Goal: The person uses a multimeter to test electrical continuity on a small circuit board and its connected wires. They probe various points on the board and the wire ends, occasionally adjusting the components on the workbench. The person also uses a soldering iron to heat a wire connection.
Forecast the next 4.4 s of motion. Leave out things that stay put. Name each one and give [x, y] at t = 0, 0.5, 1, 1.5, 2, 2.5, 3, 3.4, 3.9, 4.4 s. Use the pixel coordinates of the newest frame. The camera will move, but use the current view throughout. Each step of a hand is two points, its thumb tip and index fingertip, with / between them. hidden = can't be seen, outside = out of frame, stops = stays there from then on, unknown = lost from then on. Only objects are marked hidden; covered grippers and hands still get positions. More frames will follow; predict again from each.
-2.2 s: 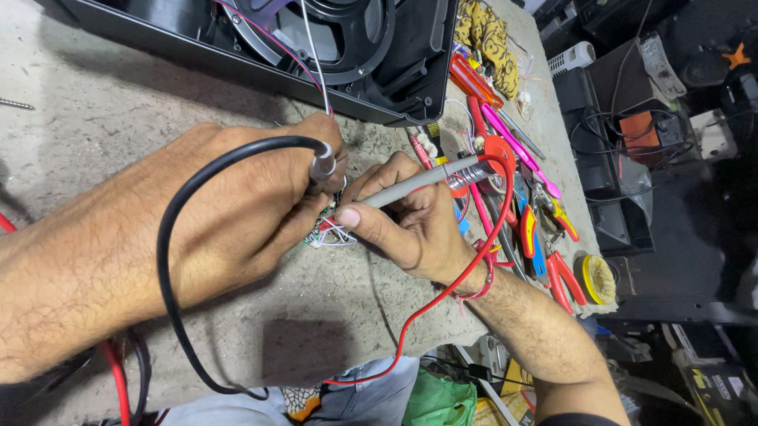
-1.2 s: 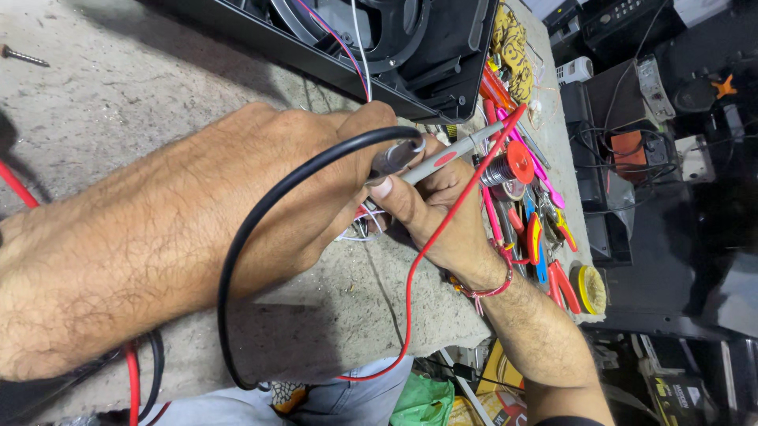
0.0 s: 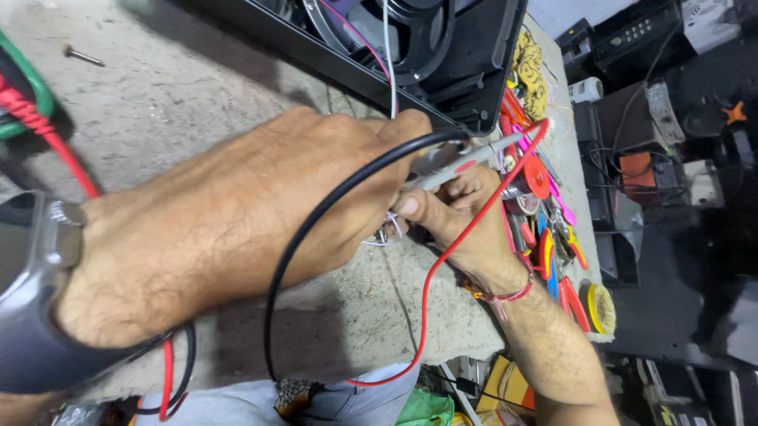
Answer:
grey multimeter probe with red lead: [459, 167] [456, 166] [450, 170] [475, 160] [470, 168] [481, 167] [483, 166] [482, 170] [489, 187] [495, 214]
grey multimeter probe with black lead: [438, 159] [436, 150] [421, 159] [411, 171] [392, 165] [368, 127] [374, 185] [373, 167] [354, 169] [327, 192]
small green circuit board with wires: hidden hidden hidden hidden [373, 222] [364, 210] [374, 211] [373, 212] [372, 205] [362, 198]
left hand: [395, 195]/[406, 157] [395, 198]/[395, 157] [392, 205]/[417, 157] [379, 202]/[393, 174] [359, 209]/[361, 174] [374, 185]/[338, 143] [346, 207]/[368, 165] [369, 194]/[368, 160] [369, 191]/[356, 175] [352, 204]/[354, 177]
right hand: [404, 204]/[399, 200] [398, 201]/[396, 195] [395, 204]/[394, 190] [432, 169]/[433, 175] [444, 172]/[436, 178] [453, 171]/[439, 180] [453, 174]/[437, 179] [453, 172]/[445, 177] [451, 184]/[441, 183] [441, 214]/[441, 197]

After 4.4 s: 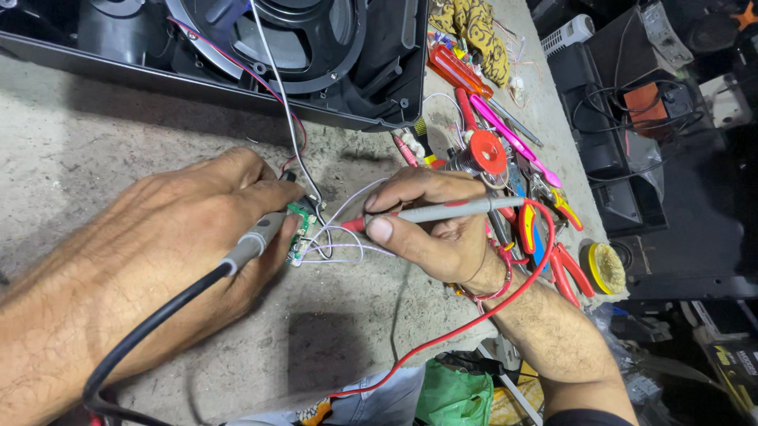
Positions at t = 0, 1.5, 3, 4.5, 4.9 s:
grey multimeter probe with red lead: [436, 212] [416, 262] [434, 254] [378, 315] [368, 286]
grey multimeter probe with black lead: [259, 235] [221, 282] [220, 244] [258, 210] [240, 207]
small green circuit board with wires: [298, 231] [298, 199] [291, 223] [293, 241] [281, 245]
left hand: [286, 242]/[288, 211] [270, 244]/[282, 193] [275, 246]/[295, 197] [279, 230]/[257, 199] [269, 232]/[255, 195]
right hand: [379, 226]/[377, 208] [349, 258]/[364, 230] [369, 253]/[357, 226] [318, 285]/[323, 284] [303, 267]/[323, 269]

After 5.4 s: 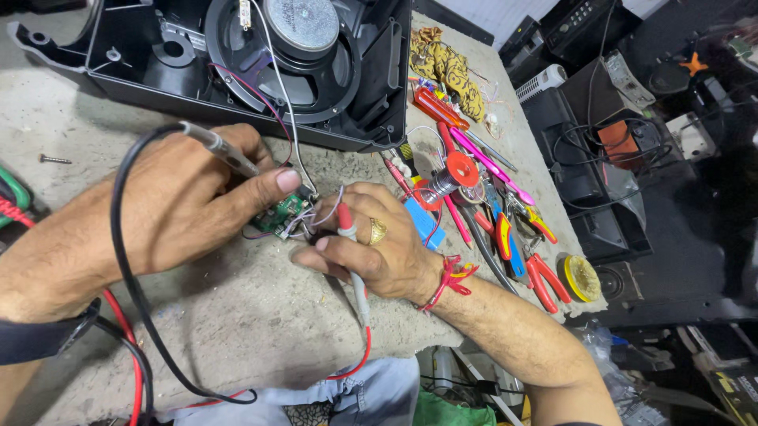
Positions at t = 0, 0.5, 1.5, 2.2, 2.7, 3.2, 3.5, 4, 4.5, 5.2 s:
grey multimeter probe with red lead: [355, 267] [402, 199] [383, 223] [380, 224] [379, 226] [380, 227] [373, 220] [367, 220] [361, 219] [441, 275]
grey multimeter probe with black lead: [229, 154] [175, 98] [241, 221] [225, 255] [219, 248] [230, 256] [229, 262] [227, 273] [237, 291] [235, 271]
small green circuit board with wires: [284, 213] [326, 215] [318, 229] [322, 232] [320, 229] stops
left hand: [283, 188]/[237, 195] [278, 130]/[278, 156] [301, 250]/[292, 207] [301, 254]/[293, 226] [291, 257]/[285, 227] [285, 263]/[286, 225] [290, 268]/[292, 227] [286, 266]/[288, 235] [293, 264]/[294, 239] [286, 259]/[291, 229]
right hand: [298, 262]/[324, 244] [346, 197]/[386, 160] [333, 208]/[368, 184] [333, 207]/[365, 184] [333, 210]/[366, 184] [332, 212]/[365, 188] [328, 222]/[355, 182] [323, 225]/[347, 181] [319, 237]/[342, 189] [412, 277]/[398, 204]

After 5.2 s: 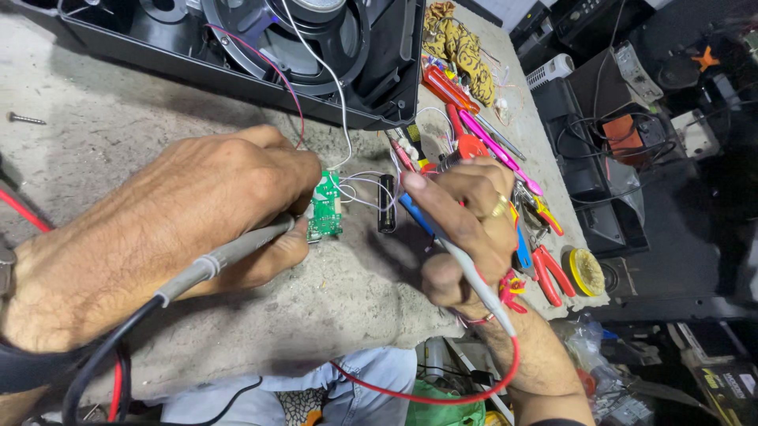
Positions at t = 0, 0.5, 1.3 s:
grey multimeter probe with red lead: [464, 263] [440, 256] [419, 258]
grey multimeter probe with black lead: [233, 251] [233, 258] [254, 277]
left hand: [290, 239]/[296, 207] [292, 245]/[293, 207] [302, 255]/[297, 211]
right hand: [433, 264]/[418, 183] [375, 259]/[370, 232] [351, 250]/[352, 233]

